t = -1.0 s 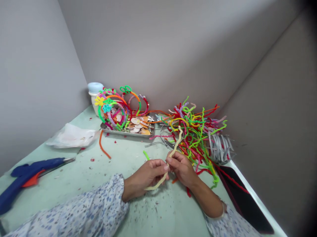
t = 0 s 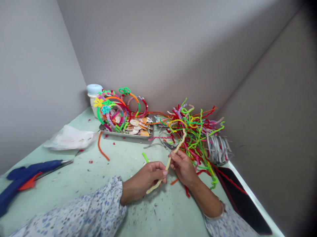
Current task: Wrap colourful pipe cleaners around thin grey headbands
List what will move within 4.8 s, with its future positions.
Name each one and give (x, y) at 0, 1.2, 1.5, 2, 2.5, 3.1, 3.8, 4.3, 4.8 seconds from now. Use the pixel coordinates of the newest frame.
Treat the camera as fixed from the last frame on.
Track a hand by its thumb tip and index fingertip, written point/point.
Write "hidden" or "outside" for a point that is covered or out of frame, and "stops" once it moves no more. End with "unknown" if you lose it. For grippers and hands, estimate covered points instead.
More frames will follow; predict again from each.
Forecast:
cream pipe cleaner: (169, 162) (168, 167) (168, 165) (168, 165) (156, 174) (154, 179) (153, 184) (150, 185) (151, 186)
left hand: (169, 173)/(166, 174) (172, 173)/(168, 177) (171, 172)/(167, 176) (170, 171)/(166, 175) (166, 164)/(167, 170) (167, 167)/(167, 172) (164, 162)/(168, 168) (167, 166)/(166, 168) (169, 160)/(169, 166)

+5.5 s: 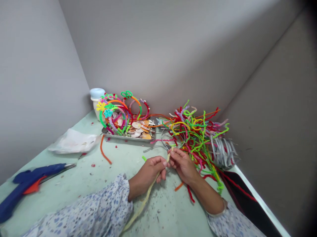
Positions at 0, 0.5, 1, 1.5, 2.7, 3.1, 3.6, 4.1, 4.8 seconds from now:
cream pipe cleaner: (151, 187) (148, 192) (147, 193) (146, 194) (146, 193) (145, 194) (145, 195) (145, 193) (150, 188)
left hand: (170, 162)/(169, 168) (169, 162)/(168, 167) (168, 163)/(168, 167) (168, 164)/(168, 168) (167, 162)/(169, 167) (168, 162)/(168, 167) (169, 164)/(173, 161) (167, 162)/(171, 159) (169, 161)/(170, 167)
right hand: (171, 152)/(168, 154) (171, 151)/(170, 155) (174, 149)/(172, 151) (175, 150)/(176, 153) (177, 148)/(174, 150) (174, 151)/(172, 152) (174, 150)/(173, 154) (172, 153)/(168, 154) (174, 150)/(174, 157)

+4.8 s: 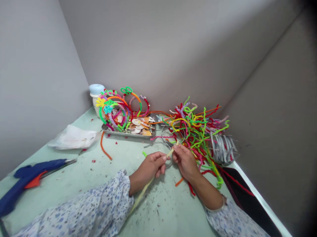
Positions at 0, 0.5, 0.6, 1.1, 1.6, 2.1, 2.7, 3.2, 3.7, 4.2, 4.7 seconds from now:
cream pipe cleaner: (150, 182) (155, 175) (158, 171) (158, 170) (159, 168) (169, 158) (170, 160) (170, 159) (170, 152) stops
right hand: (174, 146)/(174, 153) (176, 144)/(176, 150) (178, 143)/(177, 148) (179, 143)/(179, 147) (174, 147)/(171, 150) (179, 143)/(176, 146) (181, 142)/(180, 144) (181, 142)/(179, 145) (166, 154)/(167, 159) (172, 148)/(172, 153) (177, 144)/(175, 149)

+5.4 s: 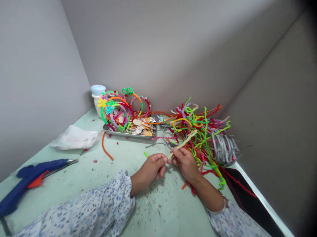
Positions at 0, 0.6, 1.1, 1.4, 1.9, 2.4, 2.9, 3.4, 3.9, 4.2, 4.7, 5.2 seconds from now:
cream pipe cleaner: (178, 147) (182, 145) (181, 142) (181, 142) (184, 141) (185, 142) (188, 145) (194, 148) (193, 153) (195, 161) (186, 162) (202, 149)
left hand: (169, 158)/(171, 164) (168, 157)/(170, 163) (167, 157)/(169, 163) (168, 159)/(169, 163) (165, 162)/(166, 165) (166, 161)/(166, 165) (164, 161)/(164, 166) (165, 161)/(164, 169) (164, 158)/(163, 168) (164, 156)/(161, 167) (163, 153)/(159, 165) (164, 151)/(161, 165)
right hand: (174, 149)/(171, 153) (178, 147)/(174, 150) (169, 154)/(169, 158) (169, 154)/(170, 159) (168, 155)/(169, 159) (169, 155)/(169, 159) (168, 158)/(167, 160) (168, 160)/(167, 163) (169, 163)/(167, 162) (169, 164)/(167, 163) (169, 157)/(168, 162) (172, 152)/(169, 159)

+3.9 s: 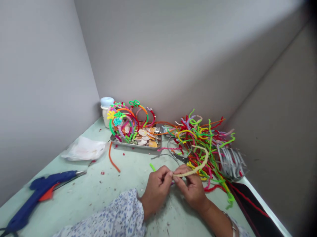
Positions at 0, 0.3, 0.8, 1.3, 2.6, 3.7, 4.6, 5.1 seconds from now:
cream pipe cleaner: (200, 168) (203, 177) (193, 177) (208, 163) (208, 161) (208, 160) (211, 166) (222, 170)
thin grey headband partly wrapped in green and purple: (154, 168) (154, 168) (154, 168) (154, 168) (154, 168) (154, 168) (154, 168) (172, 168)
left hand: (172, 172)/(170, 183) (170, 170)/(168, 181) (170, 166)/(166, 179) (170, 165)/(168, 179) (171, 167)/(171, 180) (167, 166)/(168, 179) (168, 169)/(168, 180) (173, 183)/(174, 177)
right hand: (176, 177)/(174, 177) (176, 179)/(174, 177) (176, 172)/(175, 176) (178, 166)/(175, 172) (174, 169)/(174, 175) (176, 167)/(176, 172) (181, 165)/(180, 169) (190, 158)/(189, 161)

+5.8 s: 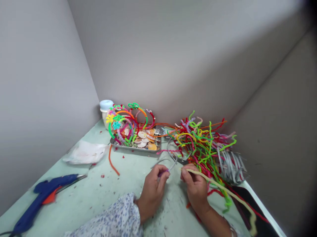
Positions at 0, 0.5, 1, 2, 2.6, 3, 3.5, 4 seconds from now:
cream pipe cleaner: (225, 189) (227, 194) (228, 199) (206, 205) (196, 208) (191, 211) (186, 208) (179, 213)
left hand: (166, 171)/(168, 172) (169, 174)/(171, 169) (170, 176)/(172, 170) (168, 174)/(171, 173) stops
right hand: (184, 169)/(182, 172) (181, 173)/(179, 174) (177, 173)/(177, 172) (175, 175)/(173, 174) (175, 177)/(172, 173) (174, 179)/(171, 175) (177, 176)/(172, 173) (172, 175)/(171, 182)

